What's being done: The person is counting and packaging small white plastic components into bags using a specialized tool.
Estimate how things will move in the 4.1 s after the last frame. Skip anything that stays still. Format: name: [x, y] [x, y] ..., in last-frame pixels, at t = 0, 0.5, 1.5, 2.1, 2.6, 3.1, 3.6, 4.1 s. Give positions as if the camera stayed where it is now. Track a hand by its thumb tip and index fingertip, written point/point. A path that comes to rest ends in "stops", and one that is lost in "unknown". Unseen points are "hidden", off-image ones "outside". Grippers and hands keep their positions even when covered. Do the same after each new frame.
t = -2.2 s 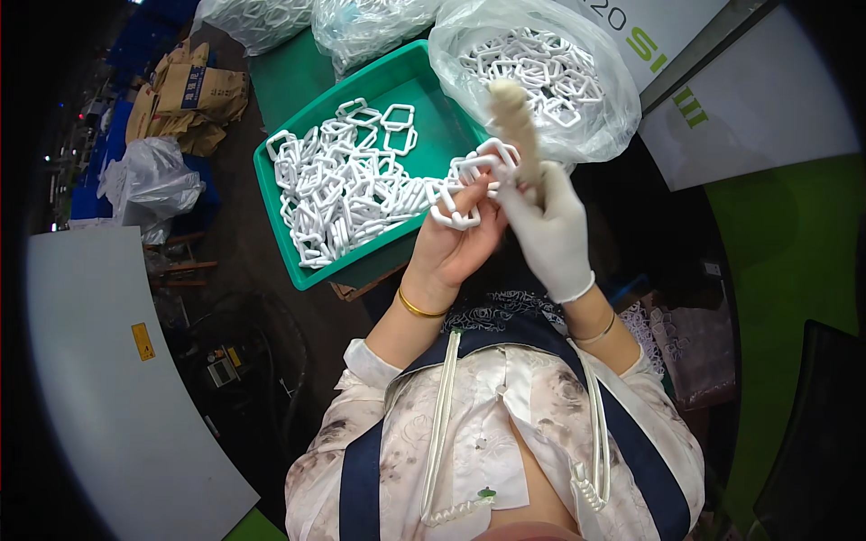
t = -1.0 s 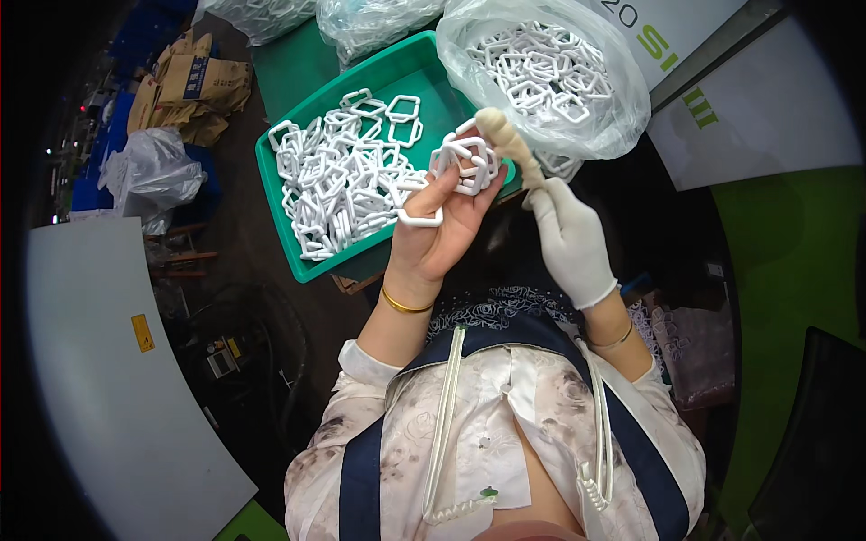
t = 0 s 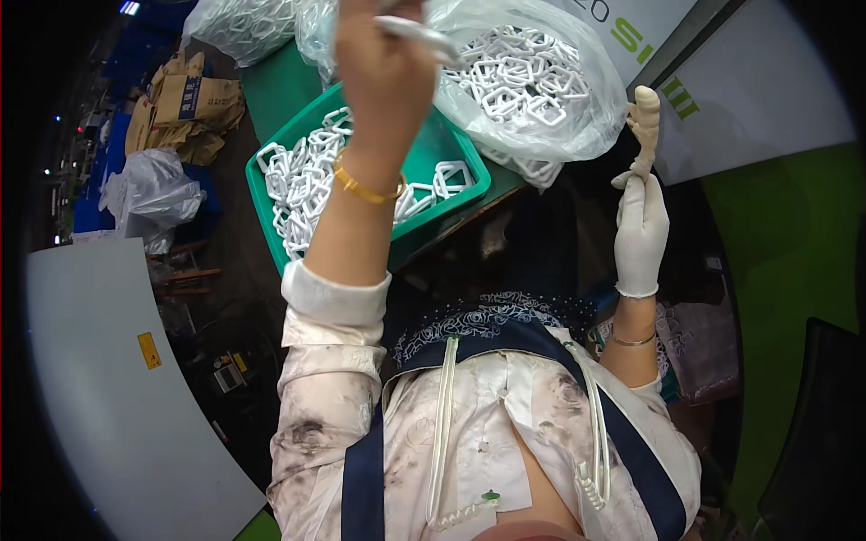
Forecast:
tape-wrapped beige mallet tool: [644, 135] [641, 145] [622, 144] [554, 123] [567, 134] [574, 140] [572, 142] [561, 143]
bunch of white plastic buckles: hidden hidden hidden hidden hidden [340, 135] [353, 138] [374, 146]
left hand: [430, 6]/outside [511, 96]/[523, 75] [350, 149]/[342, 139] [401, 125]/[399, 104] [375, 178]/[362, 159] [344, 134]/[347, 131] [353, 147]/[357, 126] [363, 148]/[365, 129]
right hand: [633, 178]/[617, 183] [634, 186]/[620, 191] [617, 182]/[604, 190] [560, 168]/[551, 175] [572, 177]/[560, 187] [578, 182]/[567, 190] [575, 186]/[567, 191] [567, 187]/[559, 194]

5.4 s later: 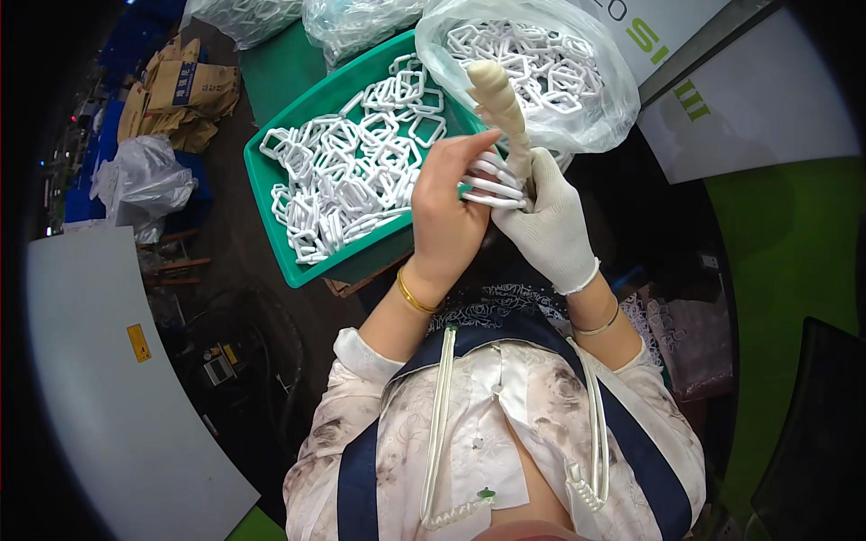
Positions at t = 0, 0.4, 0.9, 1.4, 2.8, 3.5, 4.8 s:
tape-wrapped beige mallet tool: [509, 122] [497, 173] [502, 136] [576, 110] [505, 143] [490, 92] [644, 157]
bunch of white plastic buckles: [494, 181] [437, 147] [470, 181] [489, 176] [447, 174] [411, 136] hidden
left hand: [483, 168]/[489, 136] [457, 131]/[477, 113] [491, 159]/[513, 124] [499, 167]/[510, 127] [433, 147]/[459, 104] [405, 115]/[432, 84] [496, 88]/[507, 53]
right hand: [491, 195]/[503, 167] [530, 203]/[523, 201] [494, 198]/[497, 184] [520, 174]/[539, 162] [534, 189]/[526, 193] [498, 132]/[499, 121] [638, 195]/[616, 194]

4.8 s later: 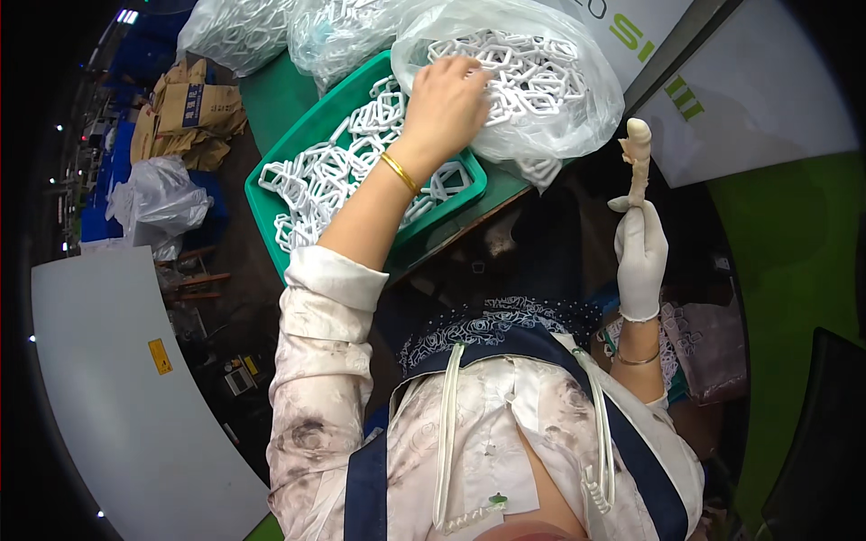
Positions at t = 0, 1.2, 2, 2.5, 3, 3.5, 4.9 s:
tape-wrapped beige mallet tool: [639, 165] [600, 166] [547, 161] [517, 170] [489, 165] [481, 170] [454, 184]
bunch of white plastic buckles: hidden hidden [385, 172] [349, 158] [397, 161] [384, 154] [458, 200]
left hand: [486, 104]/[493, 67] [394, 115]/[394, 104] [388, 178]/[377, 162] [344, 164]/[350, 147] [385, 158]/[400, 143] [370, 150]/[379, 137] [445, 182]/[455, 153]
right hand: [634, 206]/[611, 205] [603, 206]/[587, 208] [557, 206]/[543, 207] [525, 212]/[514, 210] [488, 224]/[489, 212] [486, 224]/[486, 214] [501, 217]/[498, 214]

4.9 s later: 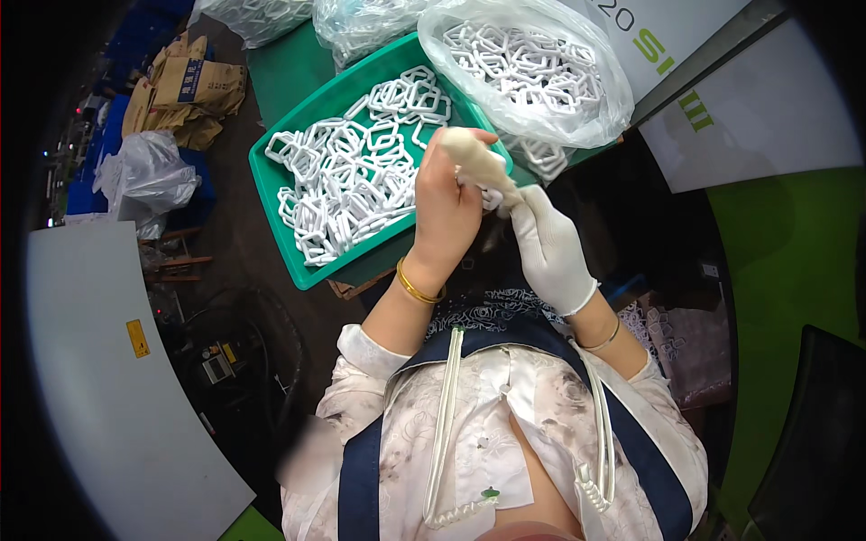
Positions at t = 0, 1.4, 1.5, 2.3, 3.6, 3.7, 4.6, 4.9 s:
tape-wrapped beige mallet tool: [483, 165] [518, 163] [557, 135] [545, 166] [618, 154] [613, 155] [584, 155] [536, 131]
bunch of white plastic buckles: [482, 183] [496, 191] [499, 185] [496, 190] hidden hidden hidden hidden
bunch of white plastic buckles: hidden hidden hidden hidden hidden [399, 174] [375, 145] [474, 171]
left hand: [470, 164]/[484, 136] [509, 180]/[528, 152] [505, 180]/[524, 148] [503, 181]/[525, 146] [401, 183]/[405, 164] [404, 181]/[406, 169] [374, 147]/[372, 136] [469, 166]/[467, 146]
right hand: [528, 202]/[523, 199] [505, 223]/[509, 212] [525, 197]/[534, 188] [566, 202]/[556, 218] [618, 193]/[600, 206] [615, 194]/[598, 207] [585, 199]/[572, 207] [508, 215]/[519, 175]

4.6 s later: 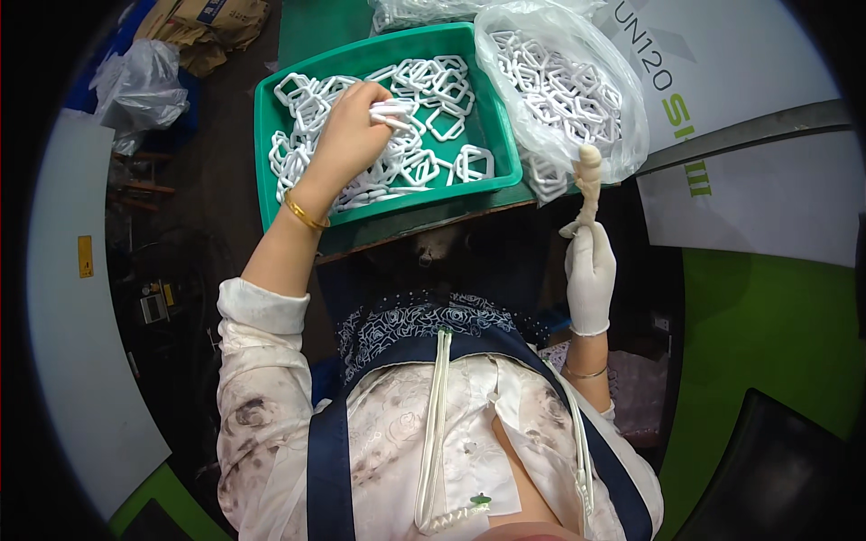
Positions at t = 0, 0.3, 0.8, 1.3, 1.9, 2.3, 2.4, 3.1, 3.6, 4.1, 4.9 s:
tape-wrapped beige mallet tool: [590, 188] [559, 153] [601, 179] [600, 179] [562, 180] [592, 187] [546, 191] [562, 183] [510, 202] [661, 208] [614, 185]
bunch of white plastic buckles: [392, 116] [491, 172] [530, 216] [500, 186] [499, 206] [495, 201] [488, 209] [499, 202] [497, 194] [485, 76] hidden
left hand: [390, 118]/[392, 106] [488, 165]/[493, 145] [530, 213]/[537, 190] [519, 191]/[538, 162] [522, 189]/[555, 167] [517, 191]/[548, 159] [522, 191]/[549, 159] [518, 203]/[537, 158] [514, 208]/[529, 149] [546, 31]/outside [443, 155]/[455, 128]
right hand: [579, 228]/[564, 232] [508, 223]/[529, 189] [519, 227]/[539, 204] [543, 226]/[552, 206] [515, 233]/[520, 219] [526, 231]/[537, 217] [502, 243]/[510, 225] [519, 227]/[529, 220] [533, 245]/[524, 246] [635, 246]/[607, 244] [610, 220]/[586, 225]

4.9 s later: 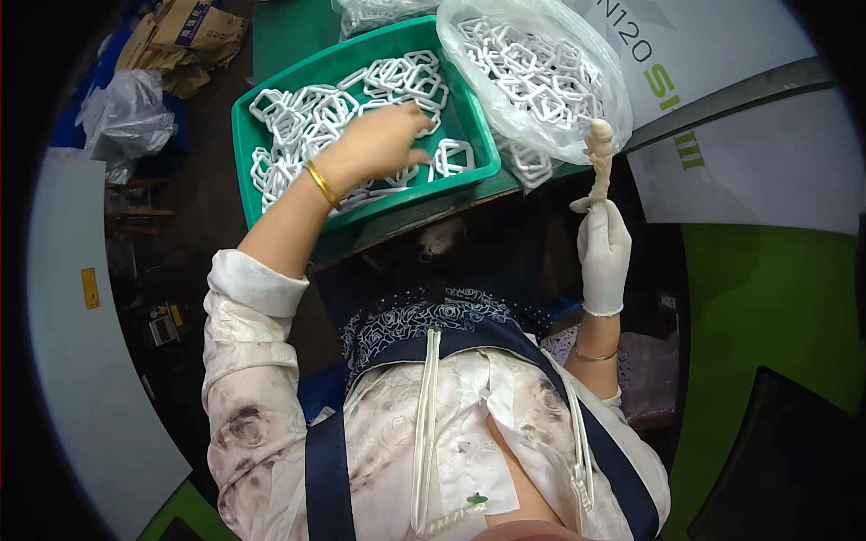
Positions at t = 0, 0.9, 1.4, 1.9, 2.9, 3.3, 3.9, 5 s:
tape-wrapped beige mallet tool: [601, 165] [597, 170] hidden hidden [561, 152] [507, 167] [510, 157] [482, 180]
bunch of white plastic buckles: hidden [435, 132] [430, 132] [454, 156] [503, 204] [473, 181] [467, 197] [480, 193]
left hand: [424, 151]/[434, 123] [423, 134]/[424, 125] [410, 120]/[422, 108] [441, 153]/[444, 135] [484, 198]/[505, 174] [478, 163]/[494, 154] [487, 174]/[525, 154] [487, 185]/[513, 142]

